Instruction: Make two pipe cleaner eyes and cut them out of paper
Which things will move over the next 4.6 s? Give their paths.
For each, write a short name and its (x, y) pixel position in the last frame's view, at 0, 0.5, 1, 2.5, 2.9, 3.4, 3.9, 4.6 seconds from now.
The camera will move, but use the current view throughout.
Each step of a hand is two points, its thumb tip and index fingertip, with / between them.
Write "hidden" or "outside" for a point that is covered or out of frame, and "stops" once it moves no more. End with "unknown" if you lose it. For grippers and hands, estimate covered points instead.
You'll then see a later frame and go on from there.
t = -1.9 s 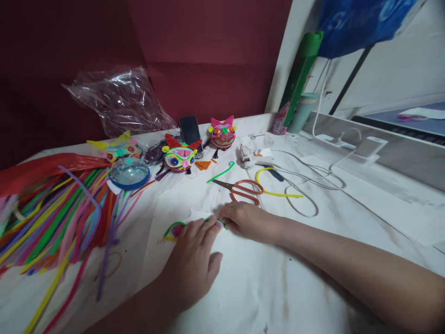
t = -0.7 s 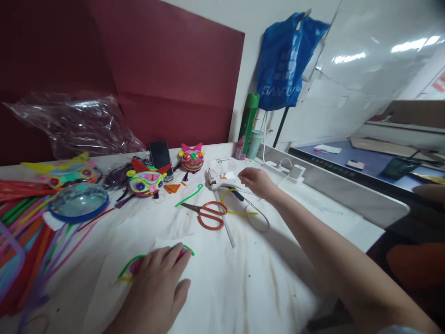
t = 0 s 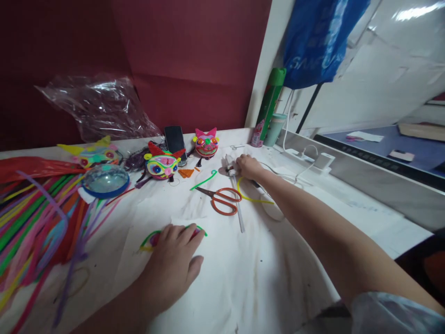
white hot glue gun: (231, 166) (261, 178) (248, 236) (247, 245) (244, 245) stops
right hand: (239, 169)/(239, 165) (261, 189)/(254, 192) (252, 251)/(245, 254) (250, 257)/(248, 263) stops

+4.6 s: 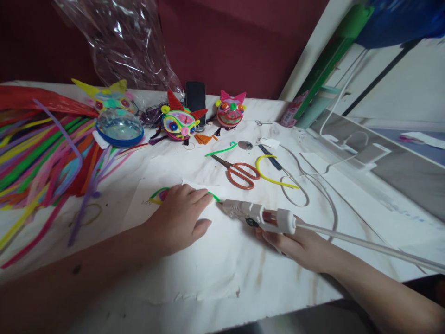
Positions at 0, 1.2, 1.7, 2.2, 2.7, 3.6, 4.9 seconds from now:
white hot glue gun: (262, 216) (272, 208) (290, 160) (258, 195) (244, 193) stops
short green pipe cleaner arc: (213, 195) (212, 195) (210, 189) (204, 191) (200, 180) stops
left hand: (207, 219)/(212, 206) (207, 219)/(210, 207) (198, 202)/(207, 194) (184, 190)/(187, 198) (177, 189)/(181, 195) stops
right hand: (262, 230)/(259, 237) (270, 224)/(261, 232) (280, 185)/(267, 194) (262, 213)/(252, 219) (246, 208)/(244, 215) (245, 207)/(246, 217) (245, 206)/(247, 218)

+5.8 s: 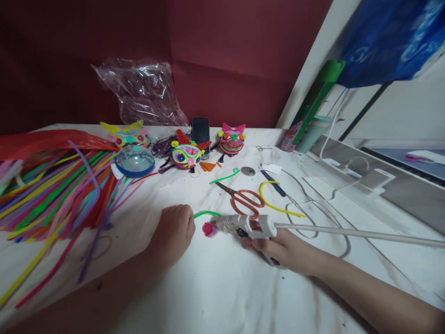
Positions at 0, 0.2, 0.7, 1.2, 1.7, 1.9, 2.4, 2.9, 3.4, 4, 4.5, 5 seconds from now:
white hot glue gun: (249, 226) (248, 227) (249, 226) (248, 226) (249, 227) (250, 227) (261, 225) (266, 193) stops
short green pipe cleaner arc: (207, 212) (207, 212) (207, 213) (207, 213) (207, 213) (207, 213) (207, 213) (207, 212) (211, 216) (211, 214) (211, 220) (213, 220)
left hand: (185, 221)/(190, 228) (185, 220)/(190, 228) (185, 221)/(190, 228) (185, 220)/(191, 228) (186, 220)/(191, 227) (185, 221)/(191, 228) (185, 220)/(191, 228) (186, 216)/(190, 224) (192, 216)/(193, 226) (194, 218)/(199, 219) (196, 218)/(203, 221) (195, 221)/(206, 221)
right hand: (252, 241)/(251, 251) (253, 242)/(252, 252) (252, 241)/(253, 252) (251, 242)/(251, 252) (253, 241)/(253, 252) (252, 241)/(253, 253) (261, 241)/(255, 249) (272, 206)/(271, 203) (269, 203)/(262, 204) (228, 224)/(223, 225) (227, 228)/(217, 227) (228, 225)/(217, 226)

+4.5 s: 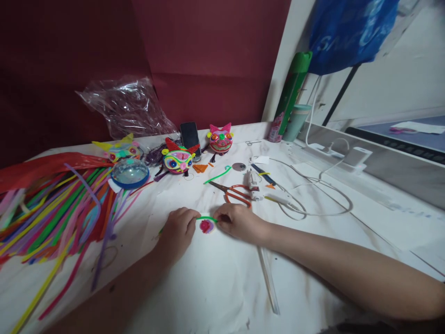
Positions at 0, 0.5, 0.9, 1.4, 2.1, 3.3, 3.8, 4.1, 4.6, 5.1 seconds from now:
left hand: (192, 218)/(200, 220) (192, 221)/(203, 220) (192, 222)/(204, 221) (192, 223)/(204, 221) (193, 222)/(205, 222) (192, 223)/(205, 223) (193, 222)/(205, 222) (193, 222)/(205, 222) (193, 222)/(205, 222) (182, 217)/(192, 215)
right hand: (222, 223)/(213, 224) (223, 220)/(213, 223) (230, 221)/(222, 227) (226, 224)/(218, 230) (223, 230)/(226, 236) (222, 235)/(225, 236) (223, 229)/(222, 233) (225, 231)/(225, 238) (220, 226)/(209, 226) (219, 226)/(208, 225)

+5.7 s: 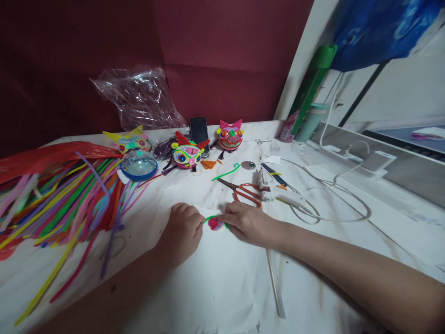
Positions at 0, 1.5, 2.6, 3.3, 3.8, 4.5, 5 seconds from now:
left hand: (199, 221)/(204, 227) (201, 222)/(203, 231) (168, 196)/(172, 197) (196, 242)/(201, 253) (197, 244)/(205, 248) stops
right hand: (228, 223)/(217, 223) (222, 225)/(210, 223) (219, 226)/(208, 226) (218, 224)/(209, 226) (220, 222)/(206, 220) (222, 222)/(210, 223) (224, 219)/(212, 221)

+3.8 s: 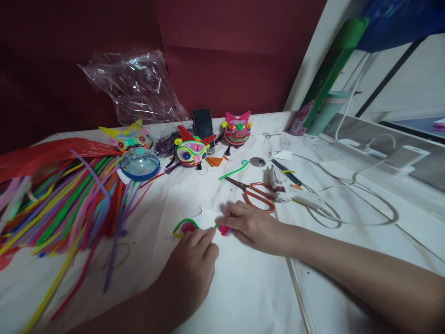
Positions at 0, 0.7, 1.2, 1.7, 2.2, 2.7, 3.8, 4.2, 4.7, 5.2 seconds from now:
white hot glue gun: (278, 185) (278, 185) (278, 185) (279, 181) (290, 180) (269, 246) (256, 246) stops
short green pipe cleaner arc: (218, 225) (223, 221) (221, 220) (227, 219) (227, 221) (225, 221) stops
right hand: (232, 227)/(216, 225) (234, 228)/(221, 228) (236, 223)/(222, 225) (293, 183)/(282, 174) (295, 195)/(290, 192) (278, 265)/(275, 271) (262, 264)/(263, 271) stops

